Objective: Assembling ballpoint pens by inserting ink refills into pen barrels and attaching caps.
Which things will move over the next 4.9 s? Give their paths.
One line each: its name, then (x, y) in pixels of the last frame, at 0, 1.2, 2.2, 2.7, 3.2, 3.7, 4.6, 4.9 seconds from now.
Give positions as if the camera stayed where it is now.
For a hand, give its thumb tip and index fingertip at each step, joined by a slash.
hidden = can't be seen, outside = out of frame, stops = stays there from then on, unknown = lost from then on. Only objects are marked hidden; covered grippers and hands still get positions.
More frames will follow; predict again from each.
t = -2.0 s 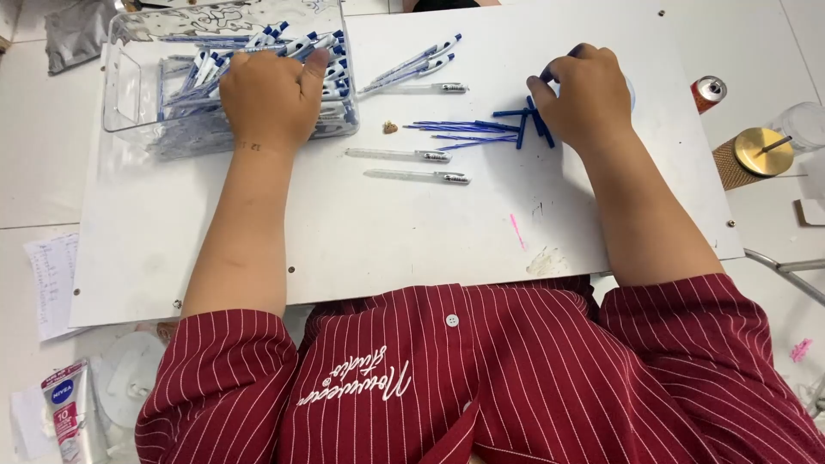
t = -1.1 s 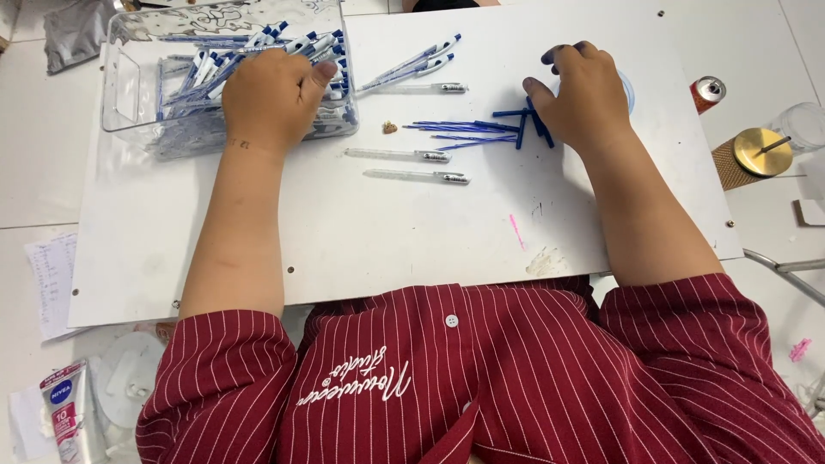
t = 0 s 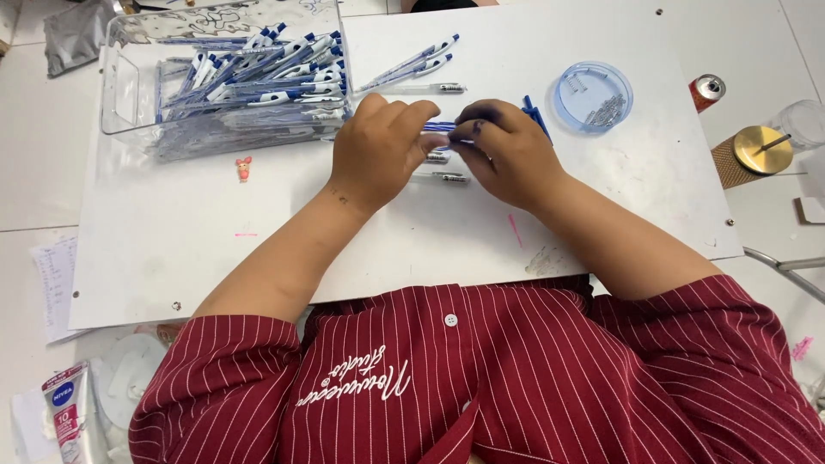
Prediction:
clear-barrel ballpoint pen: (432, 133) (407, 116) (378, 101) (416, 128) (422, 133) (400, 146) (392, 144) (392, 144)
left hand: (446, 136)/(429, 115) (397, 130)/(438, 110) (388, 110)/(412, 94) (444, 129)/(446, 137) (459, 142)/(452, 150) (433, 157)/(432, 147) (325, 60)/(292, 102) (328, 59)/(289, 85)
right hand: (460, 137)/(455, 133) (509, 105)/(514, 103) (504, 95)/(501, 93) (494, 91)/(454, 141) (471, 112)/(465, 164) (570, 56)/(577, 73) (551, 73)/(584, 67) (540, 67)/(601, 10)

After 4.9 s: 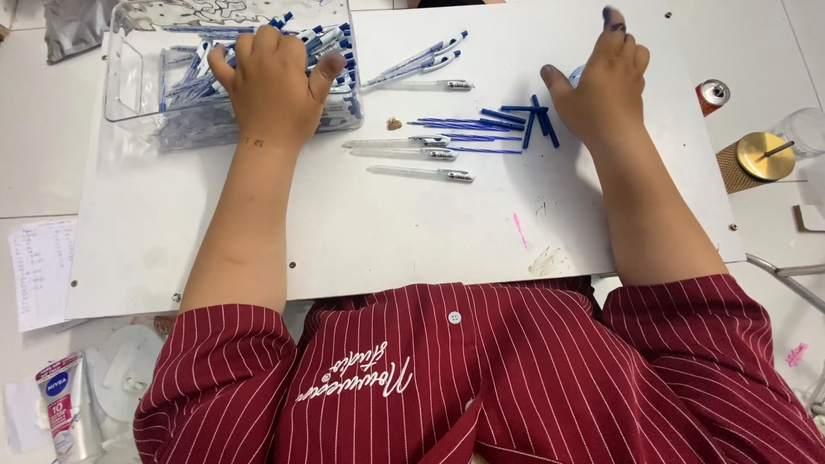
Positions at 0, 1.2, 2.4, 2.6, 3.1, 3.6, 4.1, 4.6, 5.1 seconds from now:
clear-barrel ballpoint pen: hidden (418, 144) (411, 137) (405, 127) (399, 123) (379, 106) (375, 99) (421, 134) (402, 146)
blue pen plunger: hidden hidden (473, 125) (482, 108) (502, 135) stops
blue ink refill: hidden hidden hidden hidden hidden (469, 103) (465, 122) hidden hidden
left hand: (339, 54)/(298, 79) (446, 150)/(437, 144) (439, 141)/(464, 120) (417, 138)/(451, 113) (411, 141)/(447, 119) (391, 120)/(432, 99) (378, 109)/(430, 89) (473, 150)/(461, 155) (432, 132)/(463, 129)
right hand: (549, 68)/(613, 13) (476, 152)/(474, 150) (483, 113)/(483, 130) (513, 97)/(511, 108) (516, 122)/(508, 97) (510, 99)/(510, 101) (501, 123)/(498, 107) (479, 108)/(468, 156) (492, 94)/(491, 122)

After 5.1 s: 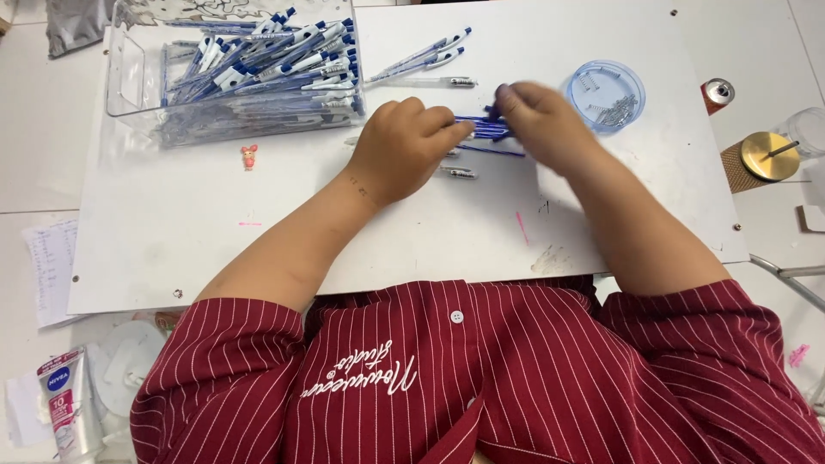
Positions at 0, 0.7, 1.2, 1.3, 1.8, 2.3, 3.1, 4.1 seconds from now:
clear-barrel ballpoint pen: hidden hidden hidden hidden (322, 47) (421, 118) (406, 116) (392, 106)
blue pen plunger: hidden hidden hidden hidden hidden (477, 120) (491, 94) (504, 103)
left hand: (436, 129)/(468, 126) (414, 85)/(395, 70) (334, 46)/(304, 82) (334, 47)/(302, 84) (360, 35)/(307, 58) (440, 119)/(428, 119) (417, 124)/(461, 96) (404, 123)/(440, 109)
right hand: (497, 90)/(496, 118) (573, 64)/(588, 74) (563, 71)/(578, 87) (565, 69)/(579, 82) (537, 68)/(546, 42) (484, 118)/(487, 112) (525, 77)/(521, 85) (525, 106)/(531, 103)

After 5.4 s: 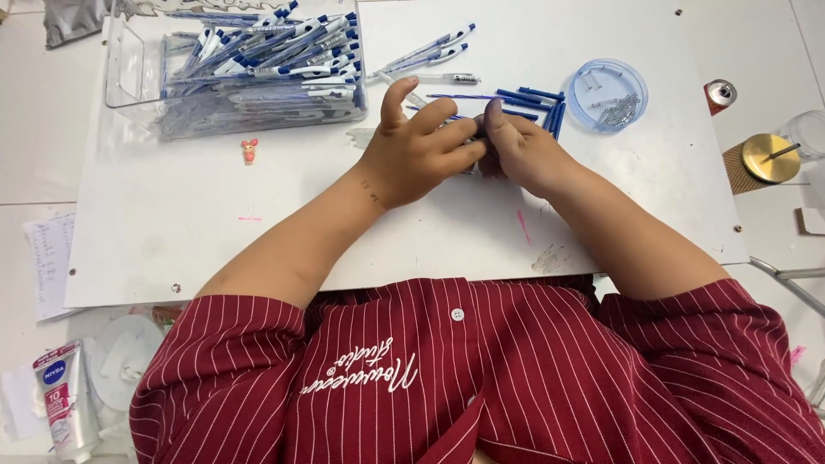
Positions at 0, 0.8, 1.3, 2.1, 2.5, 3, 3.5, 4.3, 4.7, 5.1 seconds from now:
clear-barrel ballpoint pen: (432, 113) (414, 88) (433, 117) (405, 130) (405, 130) (405, 130) (405, 130) hidden hidden hidden
clear-barrel ballpoint pen: hidden hidden hidden hidden hidden (317, 66) (331, 44) (414, 126) (413, 131) (400, 107)
left hand: (459, 124)/(463, 149) (416, 90)/(463, 92) (463, 119)/(473, 137) (408, 73)/(395, 56) (367, 52)/(325, 78) (365, 46)/(319, 79) (385, 82)/(363, 32) (444, 119)/(457, 112) (448, 131)/(453, 130) (417, 112)/(453, 97)
right hand: (489, 98)/(475, 153) (478, 111)/(472, 85) (479, 101)/(480, 141) (560, 73)/(577, 76) (552, 78)/(568, 84) (555, 69)/(575, 60) (514, 87)/(531, 38) (482, 121)/(481, 120) (479, 130)/(475, 134) (532, 88)/(528, 102)

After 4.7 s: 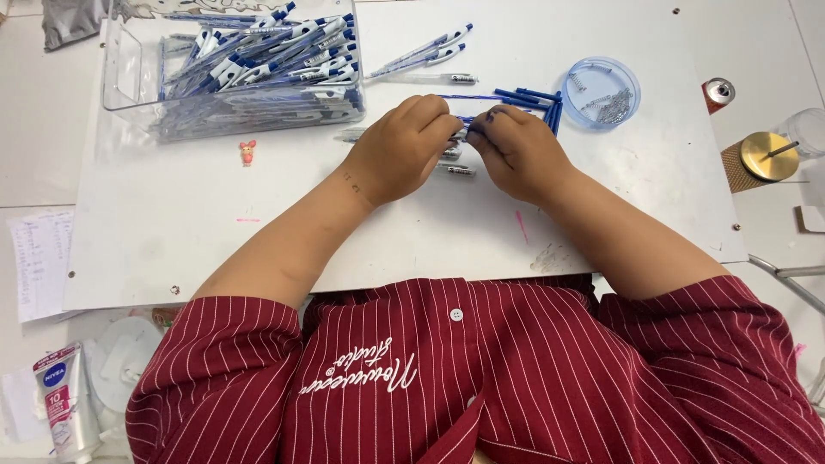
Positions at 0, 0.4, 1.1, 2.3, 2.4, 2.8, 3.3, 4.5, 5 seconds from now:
clear-barrel ballpoint pen: (410, 131) (396, 108) (405, 122) (417, 104) (416, 105) (394, 131) (404, 129) (404, 129) hidden
clear-barrel ballpoint pen: hidden hidden hidden hidden hidden hidden hidden (346, 61) (420, 117)
blue pen plunger: hidden (487, 95) hidden (501, 108) (501, 108) (501, 108) (501, 108) (501, 108) hidden
left hand: (445, 132)/(450, 131) (414, 113)/(450, 97) (423, 127)/(463, 115) (456, 115)/(467, 129) (453, 115)/(467, 127) (434, 130)/(443, 123) (406, 78)/(406, 66) (385, 65)/(368, 64) (444, 133)/(457, 107)
right hand: (476, 130)/(472, 134) (529, 88)/(525, 102) (475, 121)/(482, 124) (481, 104)/(475, 158) (481, 102)/(480, 151) (534, 66)/(544, 82) (566, 68)/(574, 73) (514, 79)/(515, 58) (465, 140)/(466, 132)

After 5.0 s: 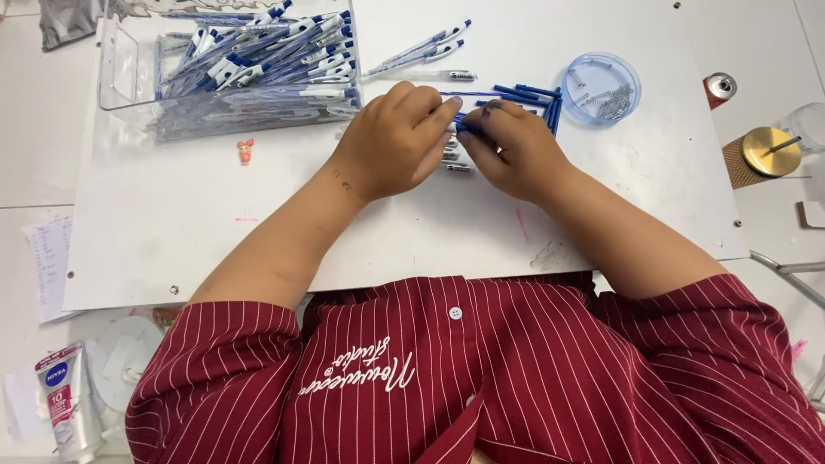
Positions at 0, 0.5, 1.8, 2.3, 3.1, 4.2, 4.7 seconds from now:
clear-barrel ballpoint pen: (419, 113) (404, 113) (405, 107) (406, 102) (408, 108) (394, 115) (391, 118)
blue pen plunger: (463, 121) (488, 106) hidden hidden hidden (517, 134) (517, 134)
left hand: (443, 130)/(456, 103) (433, 116)/(469, 103) (438, 106)/(461, 116) (435, 104)/(461, 110) (447, 109)/(459, 111) (429, 94)/(419, 91) (354, 45)/(320, 85)
right hand: (464, 137)/(465, 129) (501, 105)/(494, 128) (458, 156)/(485, 143) (468, 129)/(471, 124) (486, 97)/(468, 107) (575, 48)/(583, 63) (560, 52)/(571, 67)

